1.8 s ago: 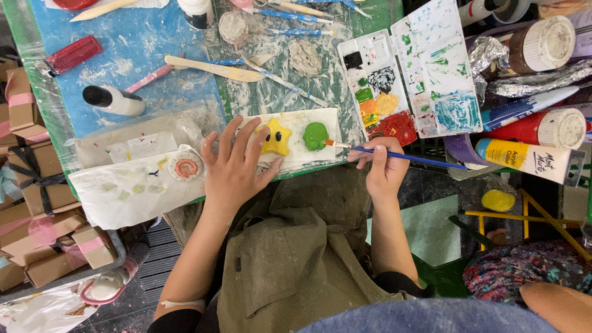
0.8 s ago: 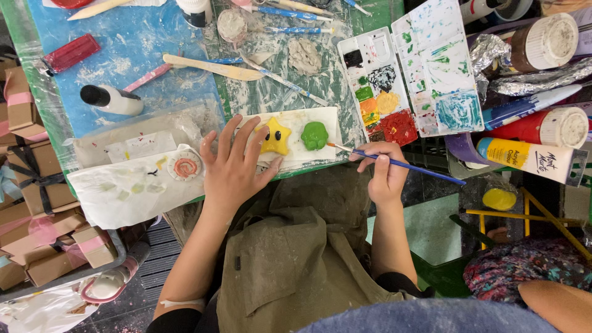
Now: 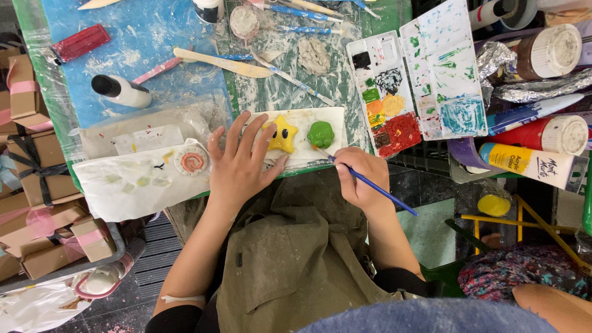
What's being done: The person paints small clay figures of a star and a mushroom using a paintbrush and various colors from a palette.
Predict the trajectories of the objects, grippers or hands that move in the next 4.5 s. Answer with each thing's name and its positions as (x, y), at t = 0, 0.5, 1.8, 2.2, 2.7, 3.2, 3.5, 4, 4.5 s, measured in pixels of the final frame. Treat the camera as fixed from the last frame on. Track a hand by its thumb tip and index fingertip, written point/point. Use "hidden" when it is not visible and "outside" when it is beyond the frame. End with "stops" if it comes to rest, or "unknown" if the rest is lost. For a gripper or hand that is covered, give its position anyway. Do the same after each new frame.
long blue-handled paintbrush: (364, 180) (359, 186) (393, 179) (371, 197) (374, 197) (377, 198) (358, 184) (365, 198) (392, 165)
right hand: (338, 160)/(340, 160) (335, 167)/(335, 163) (362, 161)/(361, 162) (354, 172)/(353, 171) (356, 171)/(355, 168) (356, 182)/(349, 175) (339, 164)/(339, 159) (343, 176)/(338, 175) (379, 155)/(369, 152)

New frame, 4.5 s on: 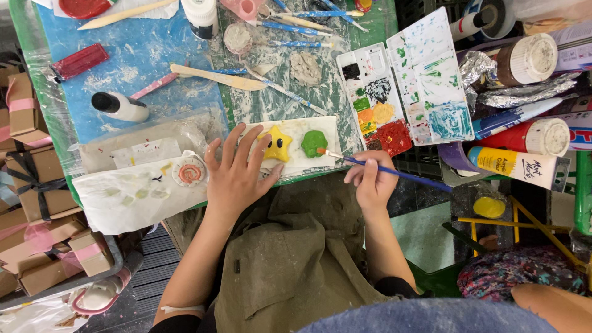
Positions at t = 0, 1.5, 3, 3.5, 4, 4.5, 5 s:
long blue-handled paintbrush: (385, 170) (392, 167) (366, 189) (388, 164) (390, 166) (389, 148) (403, 155)
right hand: (372, 161)/(362, 158) (383, 160)/(369, 157) (345, 174)/(341, 172) (365, 153)/(359, 152) (375, 156)/(366, 159) (371, 136)/(365, 133) (379, 145)/(371, 145)

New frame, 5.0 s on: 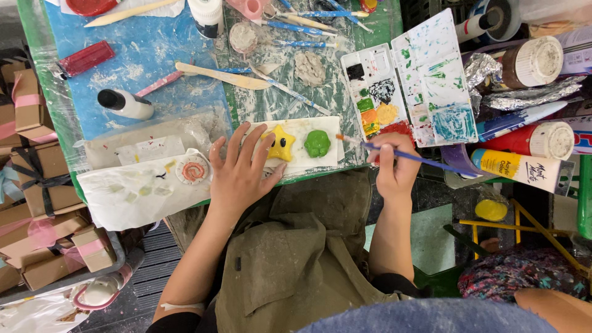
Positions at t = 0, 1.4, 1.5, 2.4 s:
long blue-handled paintbrush: (407, 155) (405, 156) (398, 161) (358, 171)
right hand: (383, 145)/(376, 145) (384, 143)/(381, 144) (380, 150)/(378, 148) (339, 154)/(338, 152)

